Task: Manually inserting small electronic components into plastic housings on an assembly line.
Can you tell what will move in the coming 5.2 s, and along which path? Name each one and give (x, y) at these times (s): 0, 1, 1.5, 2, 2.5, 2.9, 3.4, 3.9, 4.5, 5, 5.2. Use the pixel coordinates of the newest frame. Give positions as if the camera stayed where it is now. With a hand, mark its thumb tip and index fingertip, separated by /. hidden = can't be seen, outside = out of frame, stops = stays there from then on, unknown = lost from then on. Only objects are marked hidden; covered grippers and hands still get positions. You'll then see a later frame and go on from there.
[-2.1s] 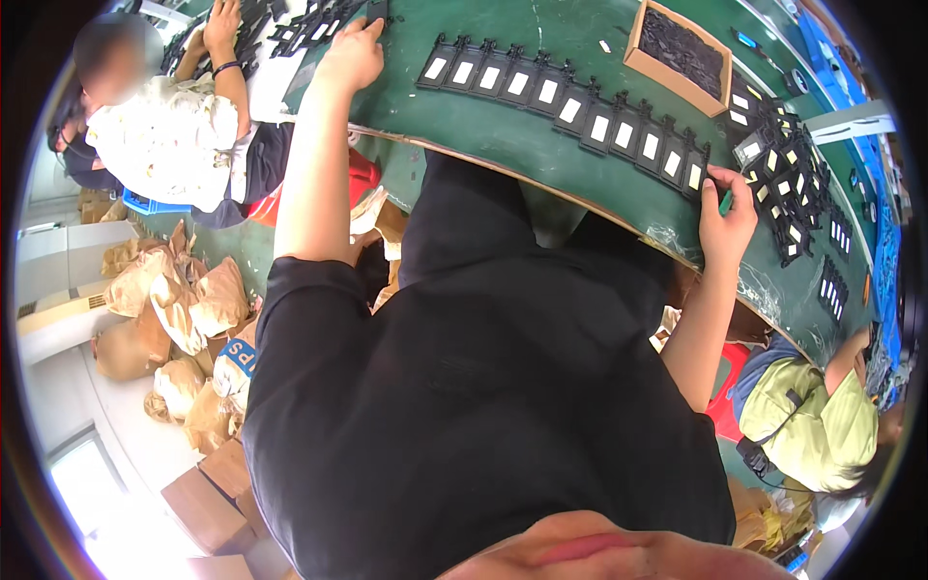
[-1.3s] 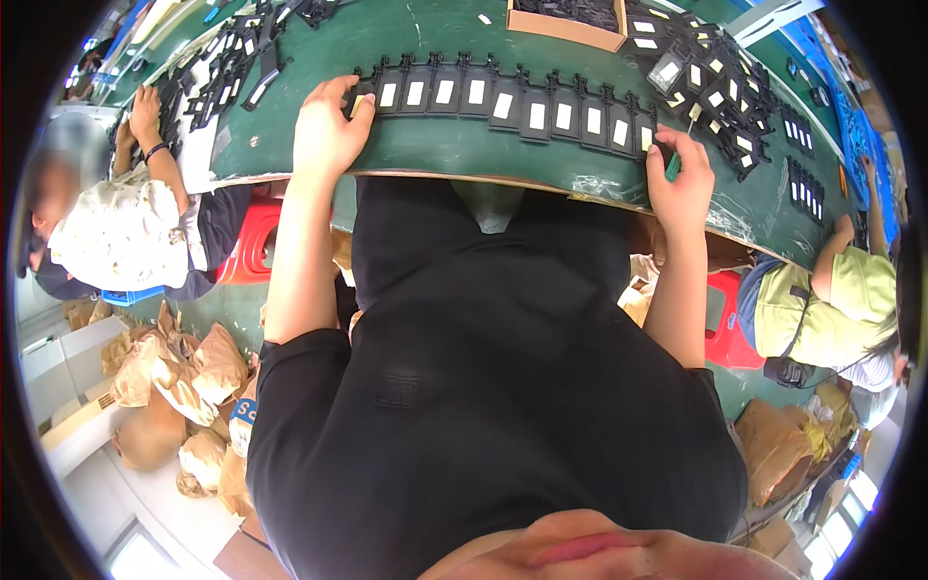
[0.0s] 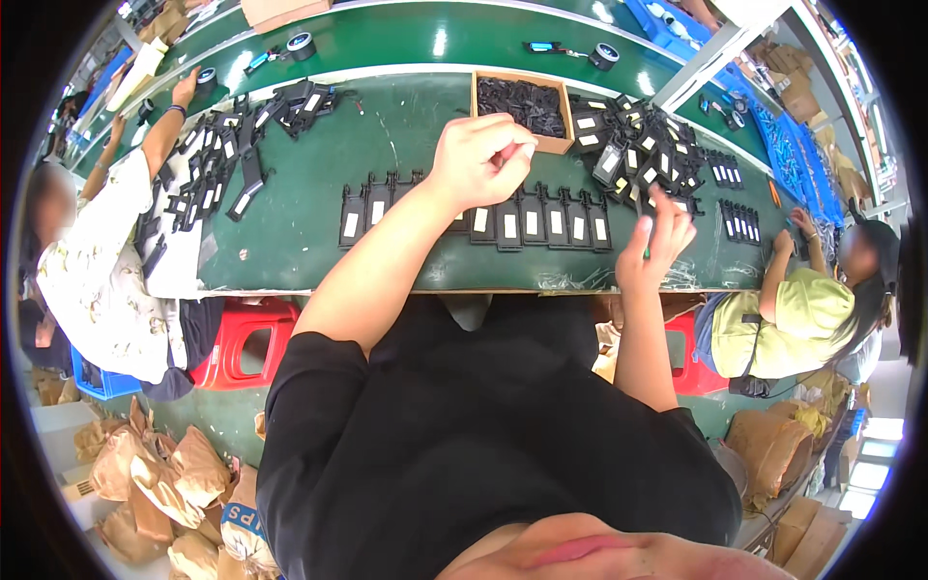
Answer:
small green-handled tool: (647, 251) (537, 110) (539, 106) (500, 153) (500, 149) (551, 116) (561, 106) (548, 115) (631, 231) stops
handful of small black components: hidden hidden hidden hidden (490, 167) (496, 156) (513, 111) hidden hidden (491, 157) (491, 160)
left hand: (526, 147)/(525, 149) (495, 121)/(503, 126) (487, 102)/(525, 126) (487, 129)/(518, 129) (485, 127)/(516, 129) (497, 117)/(522, 129) (499, 100)/(511, 127) (504, 112)/(511, 133) (508, 112)/(511, 142) (491, 109)/(488, 141) (511, 113)/(514, 141)
right hand: (647, 212)/(657, 198) (536, 123)/(538, 111) (516, 113)/(509, 101) (507, 165)/(493, 151) (510, 159)/(500, 150) (526, 115)/(521, 107) (524, 109)/(516, 104) (526, 122)/(524, 114) (614, 220)/(615, 213) stops

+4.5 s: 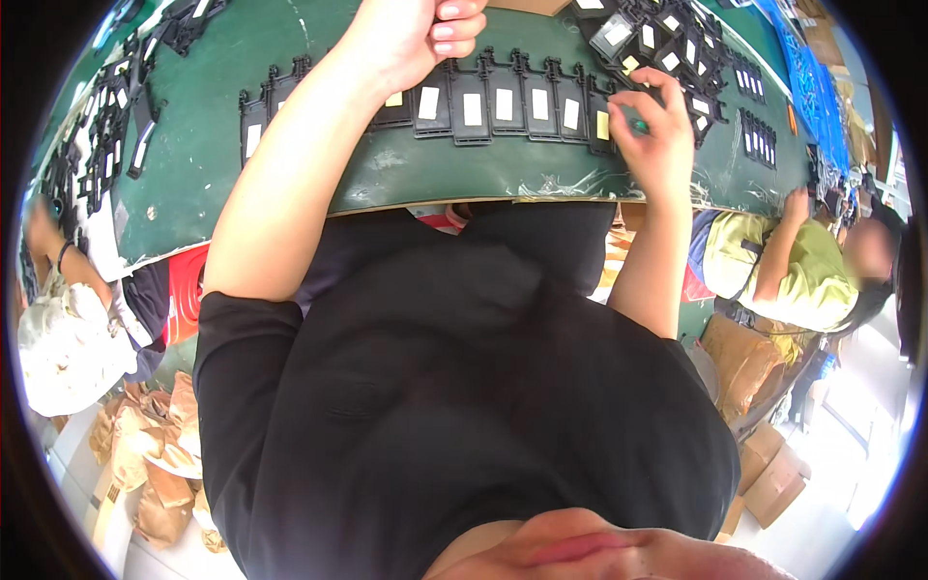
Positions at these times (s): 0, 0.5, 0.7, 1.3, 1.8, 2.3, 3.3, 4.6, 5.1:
small green-handled tool: (638, 126) (628, 118) (628, 121) (641, 126) (575, 105) (591, 101) (604, 120) hidden (598, 106)
handful of small black components: hidden (434, 19) (437, 24) (475, 29) (506, 69) (501, 68) (514, 75) (461, 23) (476, 22)
left hand: outside outside outside outside/(517, 5) outside/(569, 46) outside/(568, 53) (543, 15)/(565, 59) outside outside
right hand: (616, 109)/(619, 100) (607, 105)/(609, 100) (609, 107)/(609, 99) (623, 101)/(626, 95) (547, 79)/(536, 62) (563, 75)/(556, 51) (579, 92)/(578, 81) (579, 91)/(578, 83) (586, 93)/(583, 82)

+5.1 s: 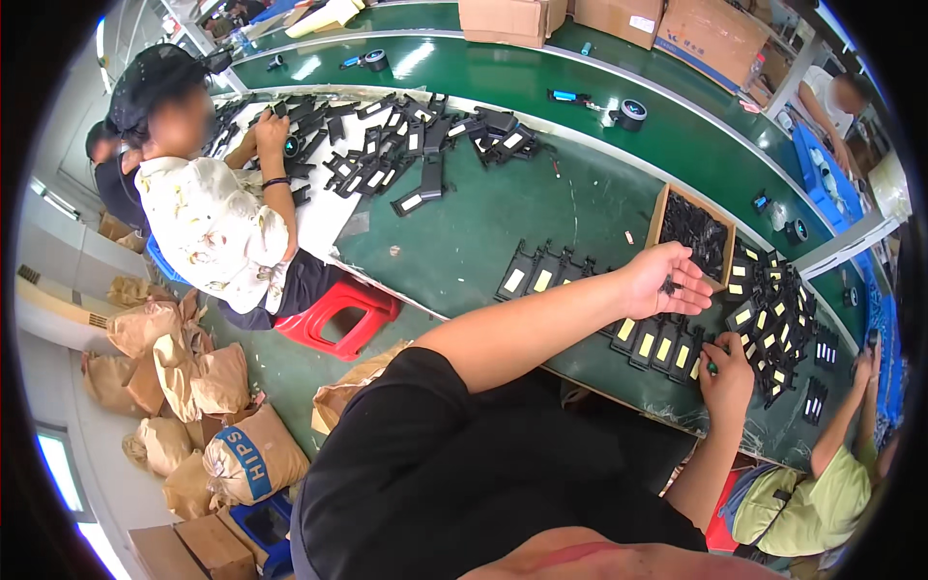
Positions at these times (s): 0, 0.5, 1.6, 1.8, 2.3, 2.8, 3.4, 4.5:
small green-handled tool: (712, 367) (706, 371) (708, 365) (710, 366) (710, 363) (698, 355) (722, 364) (735, 374)
handful of small black components: (670, 286) (669, 291) (663, 282) (666, 288) (673, 314) (674, 320) (676, 318) (672, 306)
left hand: (687, 248)/(696, 273) (686, 254)/(695, 279) (684, 248)/(695, 275) (687, 252)/(700, 280) (699, 272)/(708, 308) (701, 278)/(704, 314) (704, 277)/(712, 314) (699, 270)/(704, 300)
right hand: (709, 355)/(710, 347) (708, 362)/(708, 350) (705, 359)/(704, 349) (704, 357)/(706, 349) (700, 337)/(701, 321) (687, 340)/(691, 308) (705, 339)/(707, 326) (729, 349)/(733, 345)

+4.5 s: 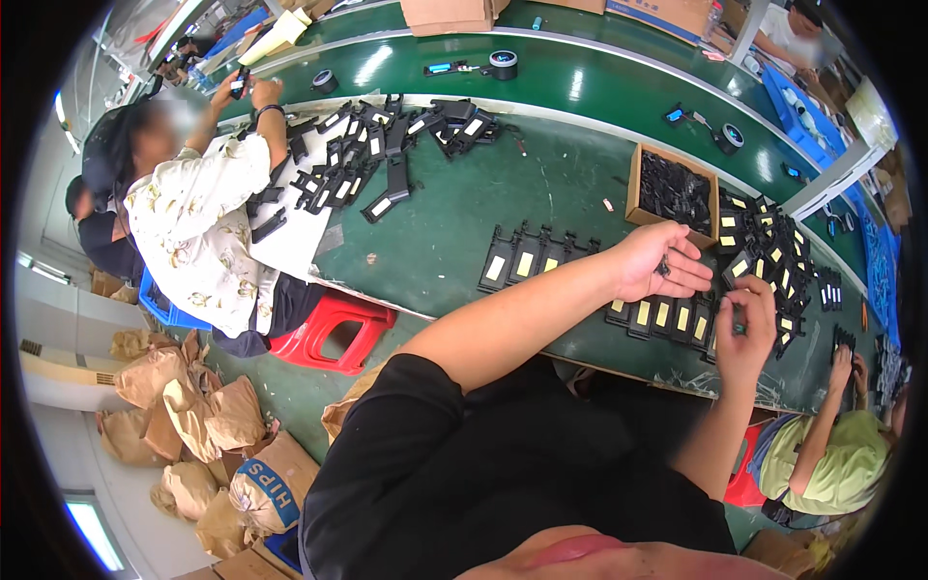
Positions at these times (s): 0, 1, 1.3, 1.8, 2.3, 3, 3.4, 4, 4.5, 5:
small green-handled tool: (740, 328) (734, 330) (703, 314) (698, 310) (696, 315) (695, 303) (698, 293) (689, 302) (680, 302) (678, 307)
handful of small black components: (663, 267) (643, 238) (649, 241) (654, 245) (654, 246) (663, 269) (665, 268) (648, 240) (654, 247) (654, 249)
left hand: (685, 225)/(696, 255) (661, 202)/(669, 221) (666, 207)/(675, 226) (672, 210)/(680, 228) (671, 211)/(681, 231) (681, 216)/(701, 256) (684, 219)/(702, 256) (651, 189)/(668, 207) (660, 196)/(675, 216) (662, 199)/(677, 220)
right hand: (729, 303)/(733, 298) (722, 311)/(726, 308) (696, 307)/(699, 302) (689, 307)/(692, 301) (687, 308)/(688, 302) (677, 278)/(679, 269) (679, 271)/(682, 264) (677, 293)/(681, 290) (675, 299)/(674, 291) (671, 300)/(671, 289)

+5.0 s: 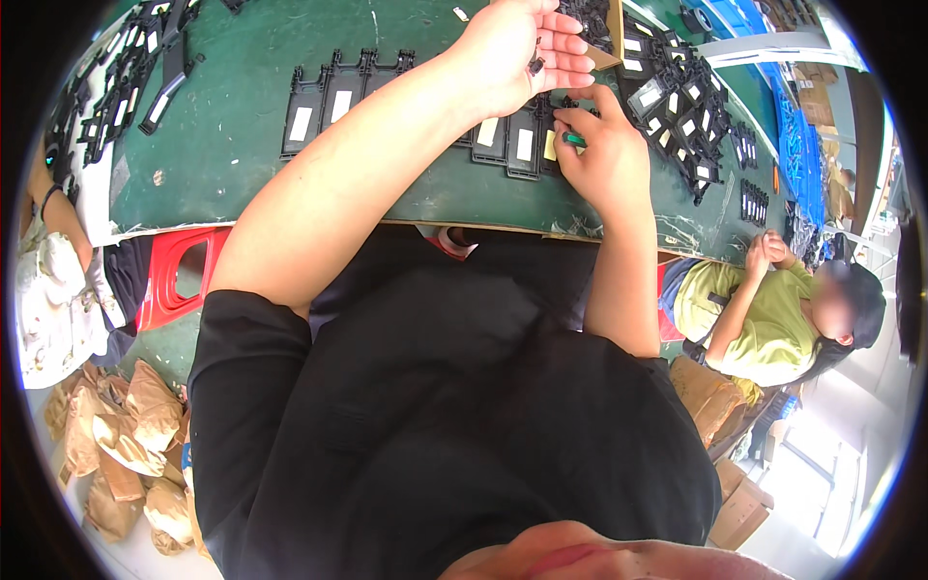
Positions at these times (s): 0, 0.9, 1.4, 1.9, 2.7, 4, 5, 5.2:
small green-handled tool: (573, 139) (592, 135) (581, 121) (553, 130) (606, 128) (600, 102) (522, 104) (521, 110)
handful of small black components: (535, 65) (552, 84) hidden hidden (547, 60) (547, 50) hidden hidden
left hand: (548, 6)/(571, 31) (588, 19)/(609, 68) outside outside outside/(591, 27) outside/(608, 33) outside outside
right hand: (563, 131)/(561, 117) (563, 107)/(564, 91) (554, 110)/(556, 99) (536, 123)/(534, 115) (574, 91)/(578, 72) (558, 74)/(553, 54) (507, 106)/(501, 96) (506, 113)/(499, 98)

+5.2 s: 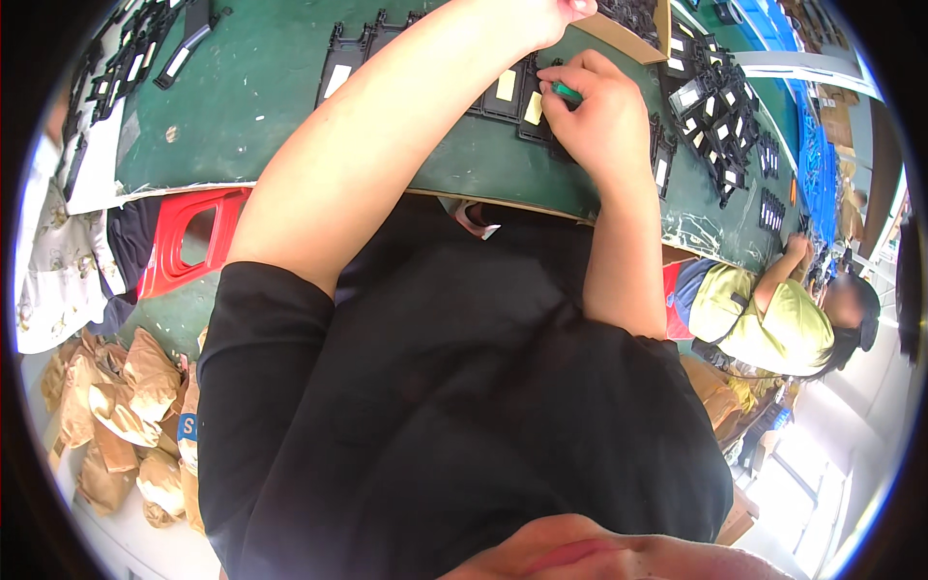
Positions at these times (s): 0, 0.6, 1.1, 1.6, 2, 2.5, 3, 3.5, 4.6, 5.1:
small green-handled tool: (567, 93) (579, 100) (646, 78) (629, 63) (621, 55) (613, 40) (547, 60) (536, 66) (653, 2) outside
left hand: outside outside outside/(665, 22) outside/(676, 4) outside outside outside outside outside outside
right hand: (552, 94)/(546, 78) (562, 99)/(554, 82) (613, 46)/(627, 19) (604, 38)/(601, 9) (598, 29)/(601, 6) (581, 7)/outside (527, 54)/(533, 50) (524, 65)/(527, 60) (642, 4)/outside outside

